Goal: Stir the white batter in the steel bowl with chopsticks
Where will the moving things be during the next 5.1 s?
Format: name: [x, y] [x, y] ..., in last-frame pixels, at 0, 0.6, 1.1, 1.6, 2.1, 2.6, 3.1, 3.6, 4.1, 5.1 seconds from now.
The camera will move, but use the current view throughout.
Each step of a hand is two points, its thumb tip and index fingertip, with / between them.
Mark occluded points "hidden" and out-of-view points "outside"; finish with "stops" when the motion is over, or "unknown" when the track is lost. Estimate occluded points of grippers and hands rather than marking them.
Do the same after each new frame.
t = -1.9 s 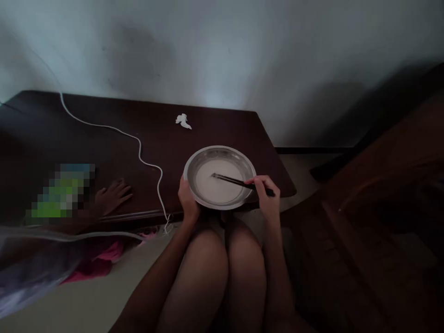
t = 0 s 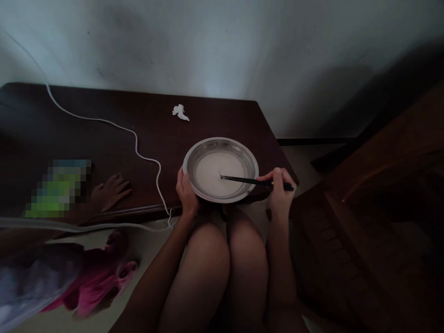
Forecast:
steel bowl of white batter: [221, 170] [219, 170] [220, 170] [219, 171] [220, 171] [220, 170] [219, 171] [215, 168] [214, 170] [206, 161]
pair of black chopsticks: [255, 182] [252, 174] [260, 180] [245, 179] [254, 174] [259, 181] [247, 176] [244, 171] [234, 173] [236, 166]
left hand: [186, 172]/[191, 166] [185, 172]/[192, 166] [185, 172]/[190, 165] [186, 172]/[191, 165] [186, 171]/[192, 167] [186, 170]/[191, 166] [184, 169]/[185, 164] [179, 165]/[184, 161] [185, 171]/[182, 165] [181, 167]/[174, 161]
right hand: [273, 168]/[261, 179] [270, 167]/[259, 176] [277, 166]/[267, 176] [264, 168]/[255, 177] [269, 167]/[259, 175] [276, 167]/[264, 179] [263, 170]/[255, 178] [255, 170]/[250, 179] [246, 173]/[240, 182] [249, 168]/[244, 173]

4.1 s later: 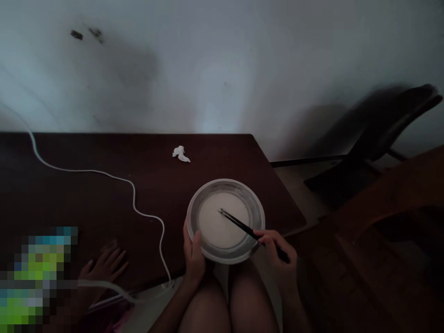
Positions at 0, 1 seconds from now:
steel bowl of white batter: [225, 221] [216, 210]
pair of black chopsticks: [253, 234] [249, 216]
left hand: [196, 230]/[190, 217] [192, 226]/[181, 214]
right hand: [268, 236]/[261, 246] [264, 219]/[259, 225]

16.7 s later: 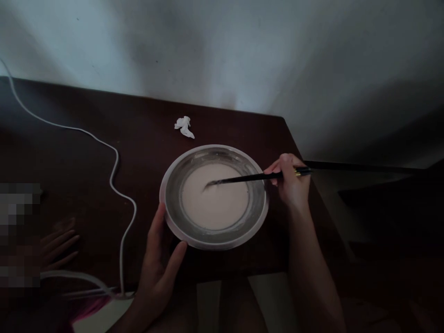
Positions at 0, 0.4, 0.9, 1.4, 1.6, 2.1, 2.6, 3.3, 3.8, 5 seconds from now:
pair of black chopsticks: [258, 177] [271, 177] [264, 184] [267, 175] [265, 186] [265, 175] [272, 183] [270, 185] [263, 177] [276, 180]

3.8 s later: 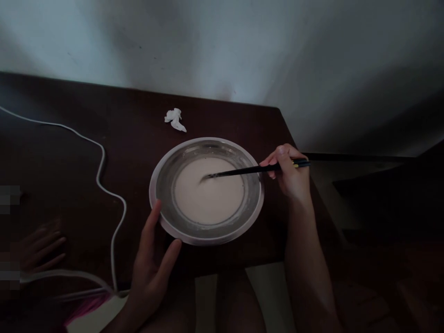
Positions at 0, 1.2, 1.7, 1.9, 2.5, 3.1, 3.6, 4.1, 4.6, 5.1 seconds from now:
pair of black chopsticks: [257, 169] [270, 173] [261, 180] [265, 170] [254, 177] [264, 179] [260, 170] [267, 175] [255, 174] [270, 172]

